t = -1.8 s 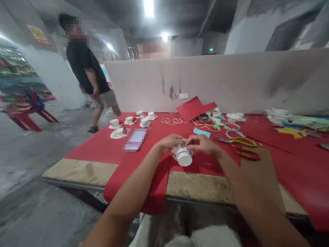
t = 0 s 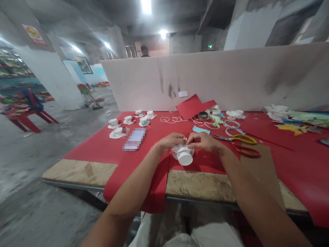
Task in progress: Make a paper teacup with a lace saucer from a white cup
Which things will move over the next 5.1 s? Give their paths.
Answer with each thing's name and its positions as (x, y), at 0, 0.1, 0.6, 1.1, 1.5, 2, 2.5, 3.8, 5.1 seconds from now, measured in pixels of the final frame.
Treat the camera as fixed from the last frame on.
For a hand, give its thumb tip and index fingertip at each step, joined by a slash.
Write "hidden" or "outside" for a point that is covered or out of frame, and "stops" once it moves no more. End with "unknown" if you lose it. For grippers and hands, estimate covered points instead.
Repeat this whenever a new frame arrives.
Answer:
white paper cup with fringed rim: (184, 155) (184, 154) (186, 149) (188, 148) (188, 149) (188, 148) (188, 150) (189, 150) (188, 133)
left hand: (187, 142)/(186, 144) (187, 141)/(186, 143) (189, 136)/(185, 139) (189, 136)/(185, 137) (188, 137)/(186, 138) (190, 137)/(187, 138) (191, 139)/(189, 140) (192, 139)/(190, 139) (186, 131)/(190, 137)
right hand: (189, 148)/(187, 146) (189, 146)/(188, 145) (190, 139)/(190, 137) (190, 139)/(190, 137) (191, 140)/(190, 138) (193, 136)/(194, 141) (192, 141)/(193, 143) (194, 143)/(194, 146) (195, 132)/(193, 135)

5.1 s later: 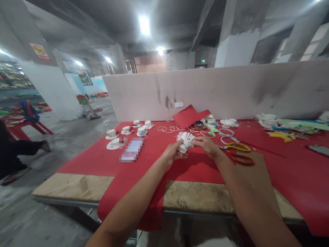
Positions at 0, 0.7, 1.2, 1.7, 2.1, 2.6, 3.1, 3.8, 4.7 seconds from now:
left hand: (182, 140)/(186, 146) (180, 140)/(187, 145) (180, 142)/(188, 147) (179, 142)/(188, 149) (176, 141)/(189, 148) (187, 147)/(179, 142) (186, 148)/(180, 144) stops
right hand: (191, 142)/(189, 145) (194, 135)/(189, 139) (193, 137)/(188, 141) (189, 142)/(188, 144) (194, 139)/(189, 139) (190, 141)/(189, 144) (193, 141)/(189, 143) (191, 142)/(190, 138) (195, 138)/(191, 136)

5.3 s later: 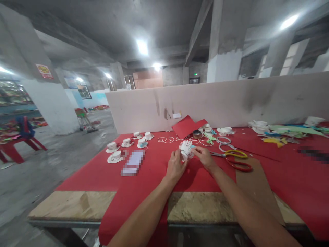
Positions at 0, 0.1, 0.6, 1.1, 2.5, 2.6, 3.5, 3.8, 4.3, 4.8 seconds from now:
white paper cup with fringed rim: (186, 150) (186, 150) (188, 154) (183, 166) (181, 168) stops
left hand: (185, 160)/(182, 150) (185, 160)/(182, 150) (183, 153)/(177, 146) (186, 159)/(184, 160) (185, 162)/(182, 162) (185, 162)/(183, 162) (184, 162)/(184, 162) (184, 163)/(184, 163) (184, 162)/(182, 163) (181, 161)/(181, 162)
right hand: (191, 150)/(190, 152) (192, 150)/(190, 151) (194, 150)/(194, 154) (187, 161)/(188, 164) (187, 162)/(187, 164) (186, 162)/(187, 164) (187, 161)/(186, 160) (186, 161)/(186, 159) (186, 162)/(185, 161) (185, 162)/(181, 160)

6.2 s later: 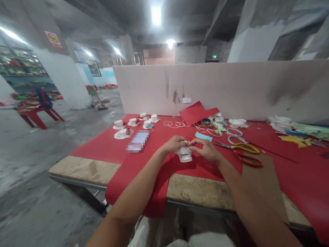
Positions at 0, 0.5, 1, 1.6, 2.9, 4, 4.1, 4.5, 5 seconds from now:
white paper cup with fringed rim: (185, 153) (186, 153) (187, 152) (187, 152) (188, 151) (191, 147) (191, 148) (192, 141) (190, 146)
left hand: (189, 145)/(187, 147) (190, 144)/(188, 146) (191, 142)/(188, 145) (190, 142)/(188, 145) (191, 143)/(189, 144) (188, 135)/(186, 132) (190, 137)/(188, 134) (184, 131)/(183, 131) (190, 137)/(191, 140)
right hand: (191, 148)/(189, 147) (192, 148)/(190, 148) (193, 143)/(192, 146) (194, 144)/(192, 146) (193, 144)/(192, 148) (195, 141)/(194, 144) (194, 142)/(194, 144) (199, 136)/(199, 138) (195, 140)/(195, 140)

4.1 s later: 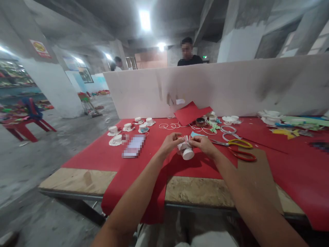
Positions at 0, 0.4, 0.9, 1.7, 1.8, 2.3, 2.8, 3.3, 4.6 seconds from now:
white paper cup with fringed rim: (186, 149) (187, 142) (185, 147) (181, 156) (181, 157) (181, 157) (182, 157) stops
left hand: (184, 139)/(183, 136) (179, 132)/(178, 133) (184, 138)/(186, 141) (184, 145)/(182, 148) (185, 148)/(182, 150) (183, 144)/(181, 147) (185, 146)/(182, 148) (185, 146)/(182, 149) (185, 150)/(183, 150)
right hand: (189, 142)/(189, 145) (193, 136)/(193, 139) (190, 140)/(190, 140) (185, 148)/(185, 149) stops

